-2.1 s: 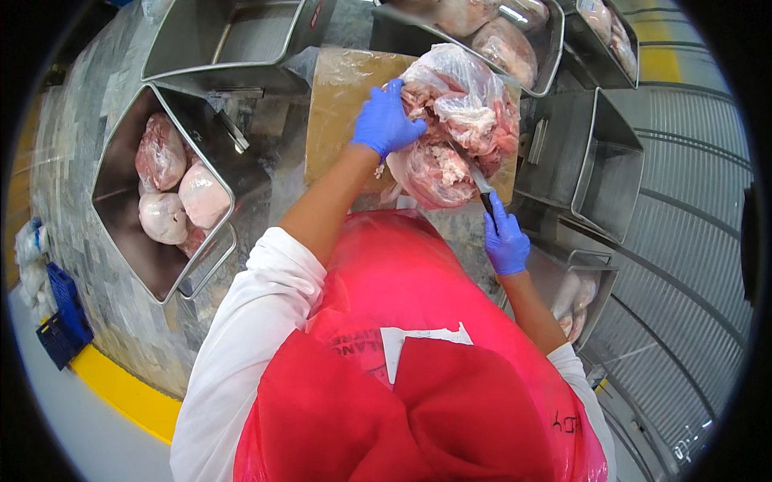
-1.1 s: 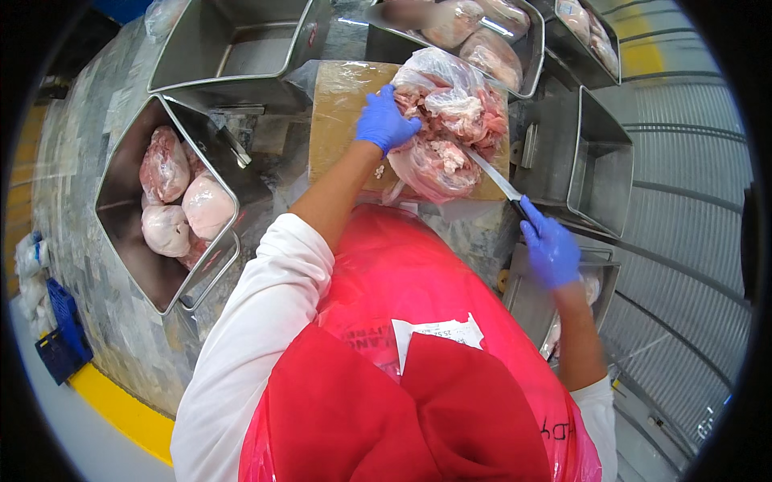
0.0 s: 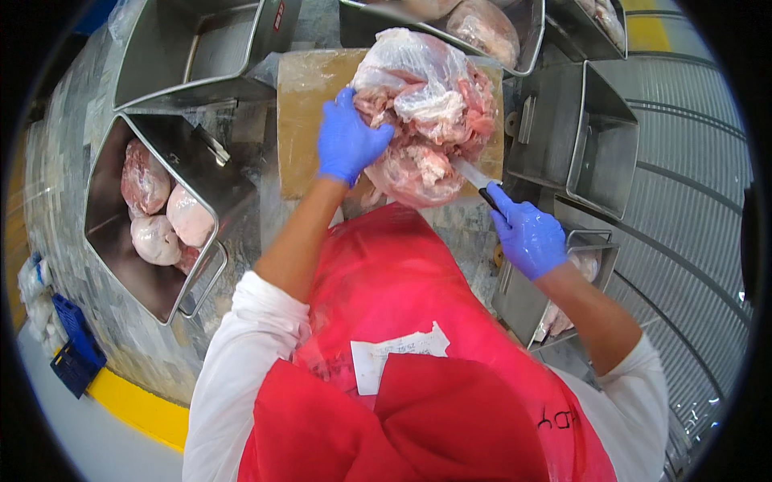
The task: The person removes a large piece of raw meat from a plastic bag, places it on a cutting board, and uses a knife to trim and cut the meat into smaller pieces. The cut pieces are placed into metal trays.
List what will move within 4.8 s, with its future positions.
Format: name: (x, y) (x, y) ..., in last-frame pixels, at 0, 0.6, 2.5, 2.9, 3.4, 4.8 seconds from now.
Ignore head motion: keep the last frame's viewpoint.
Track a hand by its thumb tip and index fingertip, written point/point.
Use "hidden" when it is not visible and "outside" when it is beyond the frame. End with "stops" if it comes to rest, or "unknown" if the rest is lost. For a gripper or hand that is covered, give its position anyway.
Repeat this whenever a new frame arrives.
black-handled knife: (480, 184) (458, 190) (467, 180) (473, 189) (497, 210) (475, 160)
left hand: (388, 130)/(349, 94) (382, 115)/(348, 81) (407, 134)/(400, 112) (396, 134)/(394, 129) (391, 135)/(388, 137) (394, 100)/(365, 62)
right hand: (497, 216)/(492, 187) (459, 217)/(469, 196) (475, 215)/(480, 193) (483, 226)/(490, 203) (510, 253)/(518, 230) (503, 178)/(499, 164)

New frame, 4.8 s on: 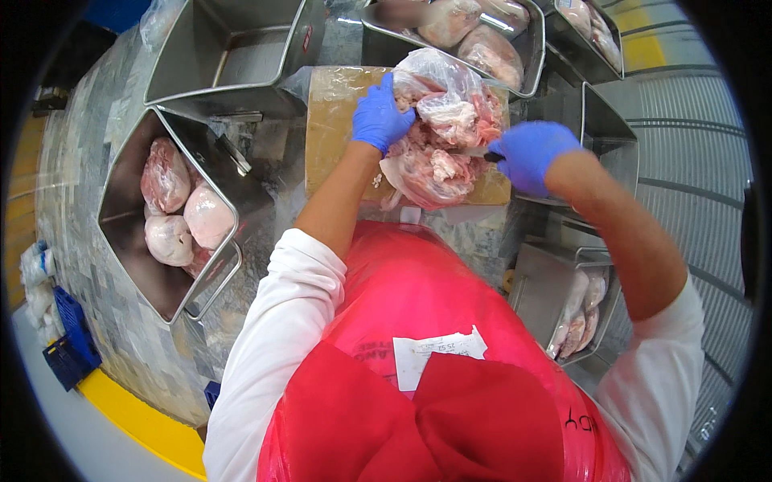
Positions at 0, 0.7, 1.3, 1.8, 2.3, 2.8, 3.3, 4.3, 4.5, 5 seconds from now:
black-handled knife: (485, 154) (506, 165) (494, 145) (537, 175) (507, 196) (487, 190) (481, 202) (505, 196) (518, 190) (508, 154)
left hand: (412, 110)/(387, 76) (406, 113)/(379, 87) (409, 114)/(381, 88) (409, 114)/(382, 85) (390, 111)/(374, 83) (443, 167)/(426, 146) (441, 170)/(431, 156) (421, 228)/(431, 212) (420, 241)/(429, 216) (400, 115)/(374, 87)
right hand: (511, 168)/(506, 158) (532, 198)/(530, 181) (529, 159)/(525, 150) (565, 197)/(553, 172) (532, 230)/(531, 201) (504, 217)/(511, 198) (495, 232)/(499, 214) (529, 231)/(532, 211) (545, 226)/(542, 203) (537, 162)/(525, 156)

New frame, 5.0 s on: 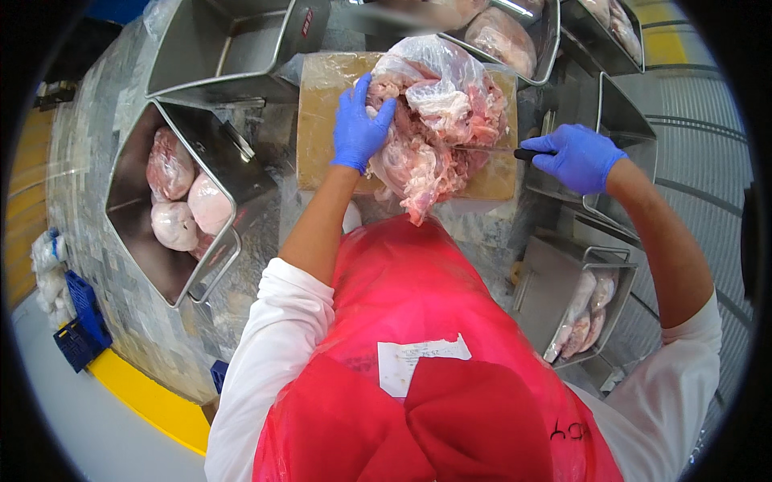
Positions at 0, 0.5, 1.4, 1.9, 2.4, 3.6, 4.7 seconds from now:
black-handled knife: (507, 152) (479, 186) (494, 165) (484, 200) (488, 170) (488, 165) (488, 156)
left hand: (393, 105)/(367, 76) (391, 104)/(366, 78) (390, 104)/(366, 78) (386, 106)/(360, 79) (388, 106)/(365, 79) (380, 113)/(360, 92) (381, 108)/(360, 87)
right hand: (539, 163)/(527, 155) (490, 218)/(493, 193) (526, 185)/(517, 167) (498, 226)/(494, 206) (519, 196)/(512, 174) (514, 177)/(505, 169) (525, 168)/(512, 162)

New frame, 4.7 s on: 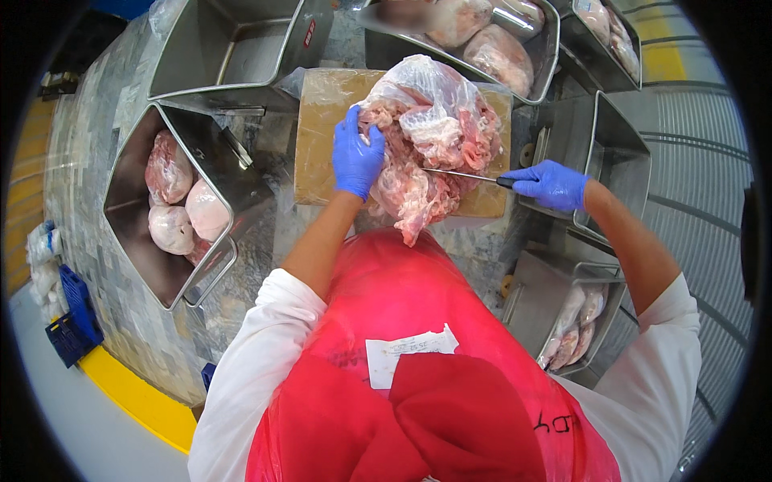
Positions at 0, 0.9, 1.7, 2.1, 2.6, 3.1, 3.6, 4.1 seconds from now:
black-handled knife: (478, 177) (473, 202) (457, 200) (471, 192) (453, 198) (442, 185) (464, 191) (436, 189)
small scrap of meat trimming: hidden hidden (326, 122) (303, 148) (305, 158) (298, 171) (302, 167) (297, 183)
left hand: (376, 128)/(356, 106) (401, 153)/(404, 136) (319, 124)/(325, 124) (302, 155)/(309, 155) (309, 166)/(317, 166) (302, 181)/(310, 180) (303, 177)/(311, 176) (297, 190)/(306, 190)
right hand: (513, 191)/(501, 184) (498, 234)/(498, 214) (466, 225)/(470, 201) (494, 218)/(492, 198) (477, 231)/(474, 212) (456, 226)/(466, 201) (483, 217)/(481, 202) (438, 227)/(449, 207)

